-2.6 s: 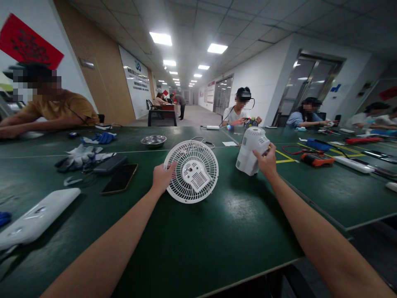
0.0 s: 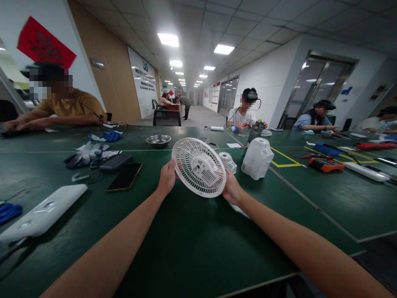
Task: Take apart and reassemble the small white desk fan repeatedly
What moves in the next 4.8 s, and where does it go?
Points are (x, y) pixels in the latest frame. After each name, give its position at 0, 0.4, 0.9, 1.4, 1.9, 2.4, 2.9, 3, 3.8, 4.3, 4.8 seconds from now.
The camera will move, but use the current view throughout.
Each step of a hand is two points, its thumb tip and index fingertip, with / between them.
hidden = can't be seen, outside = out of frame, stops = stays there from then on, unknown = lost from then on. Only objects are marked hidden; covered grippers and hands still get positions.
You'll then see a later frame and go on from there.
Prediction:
round white fan grille with motor: (198, 167) (198, 177) (197, 184) (197, 185) (197, 185) (197, 186) (198, 186) (198, 186) (198, 191) stops
small white vented motor cover: (227, 163) (227, 163) (227, 163) (225, 163) (217, 159) (207, 163) (207, 167) stops
left hand: (174, 159)/(181, 165) (171, 159)/(183, 167) (184, 167)/(185, 170) stops

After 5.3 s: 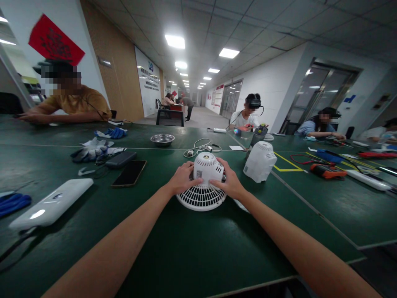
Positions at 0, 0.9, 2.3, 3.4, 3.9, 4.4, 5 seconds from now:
round white fan grille with motor: (201, 190) (201, 190) (205, 191) (203, 185) (202, 180) (204, 171) (202, 172)
small white vented motor cover: (208, 168) (208, 168) (210, 173) (213, 167) (217, 163) (214, 171) (212, 174)
left hand: (202, 180)/(201, 170) (203, 179)/(201, 170) (206, 190)/(205, 155) (185, 164)/(184, 170) (180, 160)/(184, 171) (189, 164)/(190, 165) (191, 168)/(191, 168)
right hand: (212, 180)/(216, 159) (212, 179)/(215, 158) (217, 191)/(216, 162) (229, 173)/(228, 154) (220, 178)/(227, 156) (224, 170)/(215, 173) (219, 172)/(212, 174)

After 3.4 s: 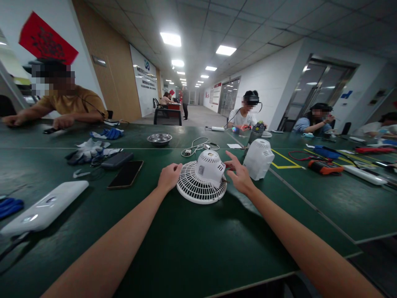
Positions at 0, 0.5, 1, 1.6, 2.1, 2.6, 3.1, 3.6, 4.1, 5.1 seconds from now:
round white fan grille with motor: (201, 184) (199, 179) (201, 170) (199, 172) stops
small white vented motor cover: (210, 166) (214, 162) (212, 170) (210, 173) (210, 174) (210, 174) (210, 174) (210, 174) (219, 166) (235, 167)
left hand: (182, 164)/(182, 170) (176, 159)/(181, 170) (186, 164)/(187, 164) (188, 167)/(188, 167) stops
right hand: (227, 172)/(225, 152) (217, 177)/(224, 155) (221, 168)/(212, 172) (216, 171)/(209, 173) (216, 171)/(209, 173) (216, 171)/(208, 173) (216, 171)/(209, 173) (216, 171)/(209, 173) (220, 169)/(224, 162) (256, 159)/(272, 151)

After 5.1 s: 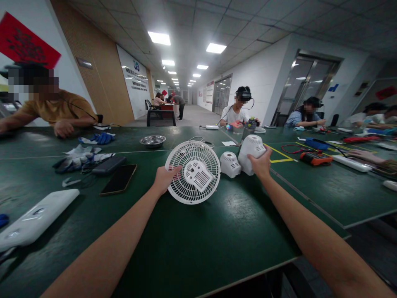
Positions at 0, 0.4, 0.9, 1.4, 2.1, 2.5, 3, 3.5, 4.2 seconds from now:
large white plastic fan housing: (252, 154) (249, 150) (247, 150) (247, 150) (255, 140) (233, 149) (246, 148) (250, 149) (251, 150)
right hand: (249, 155)/(264, 146) (242, 161)/(255, 156) (242, 160)/(255, 154) (240, 165)/(253, 160) (245, 153)/(259, 152) (227, 161)/(241, 158) (242, 159)/(255, 153) (250, 152)/(261, 146) (254, 149)/(265, 142)

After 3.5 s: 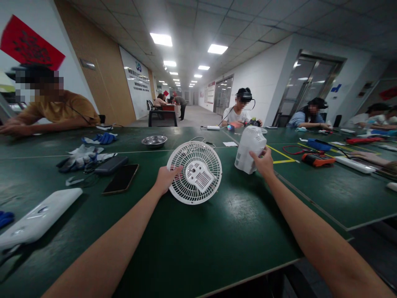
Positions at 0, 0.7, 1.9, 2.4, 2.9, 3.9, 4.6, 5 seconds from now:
round white fan grille with motor: (194, 172) (194, 172) (193, 172) (193, 172) (195, 165) (192, 184) stops
small white vented motor cover: hidden hidden (224, 161) (223, 161) (223, 161) (220, 161) (225, 156) (210, 155)
left hand: (183, 167)/(181, 167) (183, 167)/(181, 167) (182, 167)/(181, 167) (182, 167)/(181, 167) (172, 159)/(179, 164) (180, 166)/(186, 167) stops
right hand: (251, 153)/(262, 146) (255, 150)/(266, 143) (223, 172)/(232, 163) (210, 171)/(201, 179) (214, 165)/(211, 164) (221, 168)/(226, 152) (236, 156)/(225, 159) (217, 163)/(222, 151)

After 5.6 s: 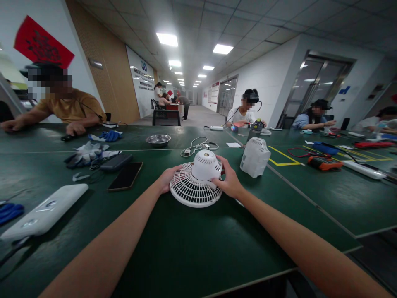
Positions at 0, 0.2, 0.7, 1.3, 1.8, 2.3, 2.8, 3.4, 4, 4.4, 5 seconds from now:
round white fan grille with motor: (196, 185) (196, 184) (198, 188) (202, 191) (202, 191) (202, 191) (202, 191) (202, 191) (200, 189) (202, 189) (202, 183)
small white vented motor cover: (207, 166) (206, 166) (206, 167) (207, 167) (208, 167) (207, 172) (207, 173) (209, 172) (206, 173) (206, 176) (209, 167)
left hand: (184, 167)/(188, 166) (184, 167)/(187, 166) (193, 176)/(196, 167) (198, 179)/(198, 167) (200, 177)/(199, 167) (200, 186)/(198, 171) (201, 188)/(198, 170) (200, 183)/(199, 169) (205, 193)/(201, 154) (205, 194)/(202, 157) (185, 165)/(184, 161)
right hand: (214, 179)/(216, 156) (211, 180)/(216, 156) (212, 180)/(214, 157) (212, 178)/(214, 160) (213, 178)/(215, 159) (212, 185)/(213, 162) (213, 186)/(213, 163) (214, 186)/(216, 162) (214, 188)/(212, 160) (216, 190)/(211, 162) (217, 179)/(219, 155)

